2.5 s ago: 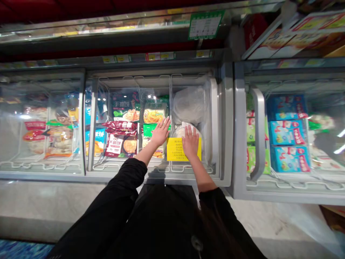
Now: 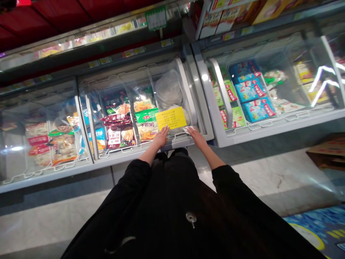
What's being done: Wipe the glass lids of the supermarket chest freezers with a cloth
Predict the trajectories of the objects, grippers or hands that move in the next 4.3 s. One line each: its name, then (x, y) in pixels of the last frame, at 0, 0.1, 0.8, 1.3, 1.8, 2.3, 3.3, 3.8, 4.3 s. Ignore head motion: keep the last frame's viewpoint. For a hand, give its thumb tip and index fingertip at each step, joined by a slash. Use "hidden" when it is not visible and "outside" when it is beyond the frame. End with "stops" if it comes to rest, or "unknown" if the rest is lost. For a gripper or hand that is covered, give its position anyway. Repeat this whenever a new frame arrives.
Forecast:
white cloth: (189, 130) (193, 129) (200, 118) (194, 97) (180, 64) (178, 60) (200, 129) (201, 136) (219, 129)
left hand: (167, 138)/(169, 128) (171, 138)/(172, 128) (183, 130)/(184, 119) (187, 121)/(187, 110) (178, 102)/(178, 87) (174, 80)/(174, 65) (189, 125)/(189, 115) (186, 138)/(185, 130) (218, 135)/(217, 125)
right hand: (197, 138)/(188, 130) (202, 137)/(194, 129) (205, 116)/(201, 114) (194, 101)/(195, 93) (182, 71)/(179, 62) (179, 68)/(178, 59) (201, 134)/(199, 125) (206, 139)/(201, 136) (222, 127)/(217, 125)

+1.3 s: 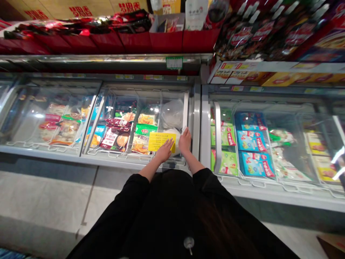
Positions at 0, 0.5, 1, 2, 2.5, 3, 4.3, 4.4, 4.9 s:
white cloth: (185, 132) (184, 100) (183, 96) (182, 164) (181, 171) (199, 172) (203, 130) (204, 122) (203, 95)
left hand: (171, 152)/(175, 141) (170, 131)/(173, 119) (173, 112)/(176, 101) (170, 156)/(174, 146) (164, 167)/(167, 158) (195, 178)/(198, 167) (204, 137)/(206, 127) (205, 127)/(206, 118) (204, 100)/(204, 92)
right hand: (183, 136)/(187, 128) (183, 106)/(184, 98) (182, 102)/(184, 95) (181, 169)/(183, 159) (185, 177)/(182, 171) (202, 170)/(199, 166) (209, 133)/(205, 130) (212, 129)/(208, 125) (214, 112)/(212, 107)

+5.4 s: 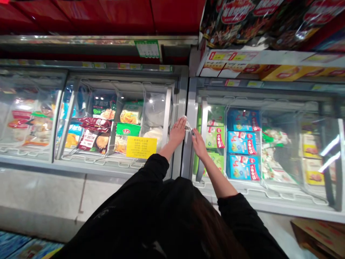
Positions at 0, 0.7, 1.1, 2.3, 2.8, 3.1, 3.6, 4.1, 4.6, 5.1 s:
white cloth: (185, 123) (182, 182) (186, 196) (195, 129) (195, 105) (191, 128) (190, 179) (205, 201) (205, 175) (210, 125)
left hand: (184, 129)/(186, 119) (181, 188)/(184, 177) (183, 202)/(189, 193) (196, 133)/(198, 124) (194, 109)/(194, 100) (191, 132)/(194, 122) (190, 185)/(194, 175) (203, 203)/(206, 192) (212, 183)/(210, 171) (211, 131)/(215, 121)
right hand: (194, 137)/(193, 130) (197, 190)/(194, 179) (203, 206)/(201, 194) (201, 156)/(202, 145) (201, 144)/(202, 133) (203, 148)/(203, 137) (211, 180)/(210, 168) (217, 204)/(215, 192) (218, 191)/(215, 179) (219, 163)/(218, 151)

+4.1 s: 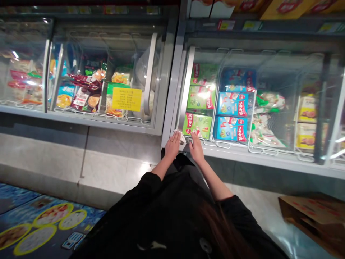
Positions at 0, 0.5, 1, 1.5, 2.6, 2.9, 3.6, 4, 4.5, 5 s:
white cloth: (181, 141) (181, 113) (191, 62) (195, 47) (183, 145) (196, 141) (199, 126) (203, 130) (207, 121) (210, 114)
left hand: (178, 142)/(182, 133) (187, 120)/(186, 109) (192, 69)/(196, 57) (195, 51)/(197, 41) (183, 146)/(184, 136) (192, 143)/(194, 133) (183, 126)/(184, 117) (182, 125)/(186, 116) (186, 113)/(189, 104) (185, 110)/(188, 102)
right hand: (192, 143)/(191, 133) (192, 127)/(191, 117) (197, 101)/(197, 90) (190, 95)/(190, 84) (195, 147)/(192, 139) (204, 142)/(205, 134) (193, 135)/(192, 126) (197, 138)/(195, 129) (199, 128)/(199, 119) (202, 121)/(202, 112)

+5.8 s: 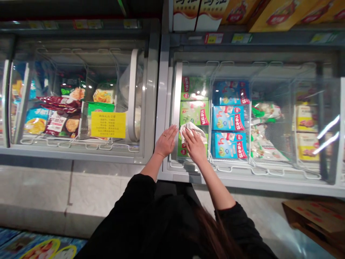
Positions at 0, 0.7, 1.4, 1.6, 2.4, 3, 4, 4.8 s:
white cloth: (192, 132) (202, 124) (202, 109) (200, 119) (207, 100) (204, 88) (204, 84) (207, 74)
left hand: (176, 140)/(179, 129) (178, 134)/(181, 122) (184, 107)/(187, 90) (183, 101)/(185, 86) (182, 96)/(185, 82) (182, 95)/(185, 81) (185, 83)/(188, 69) (186, 79)/(189, 62)
right hand: (189, 141)/(185, 131) (196, 132)/(196, 121) (197, 119)/(192, 108) (195, 128)/(187, 118) (202, 110)/(195, 100) (200, 97)/(194, 85) (202, 96)/(194, 84) (201, 85)/(197, 71)

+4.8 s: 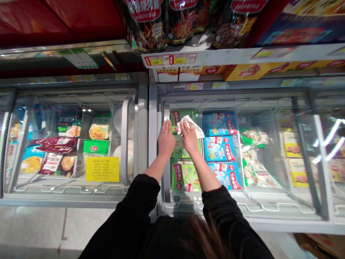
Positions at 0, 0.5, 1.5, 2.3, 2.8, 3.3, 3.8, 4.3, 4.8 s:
white cloth: (190, 127) (201, 131) (206, 133) (215, 132) (211, 159) (199, 172) (193, 175) (193, 183) (201, 191)
left hand: (172, 134)/(173, 121) (173, 134)/(173, 122) (173, 134)/(175, 122) (179, 139)/(183, 127) (181, 171)/(185, 158) (177, 179)/(180, 166) (178, 185)/(182, 171) (179, 194)/(177, 181) (179, 195)/(176, 184)
right hand: (186, 136)/(182, 124) (198, 139)/(192, 127) (205, 143)/(196, 132) (212, 141)/(207, 129) (210, 169)/(200, 158) (202, 181)/(190, 173) (192, 187)/(182, 177) (192, 194)/(182, 184) (199, 200)/(190, 191)

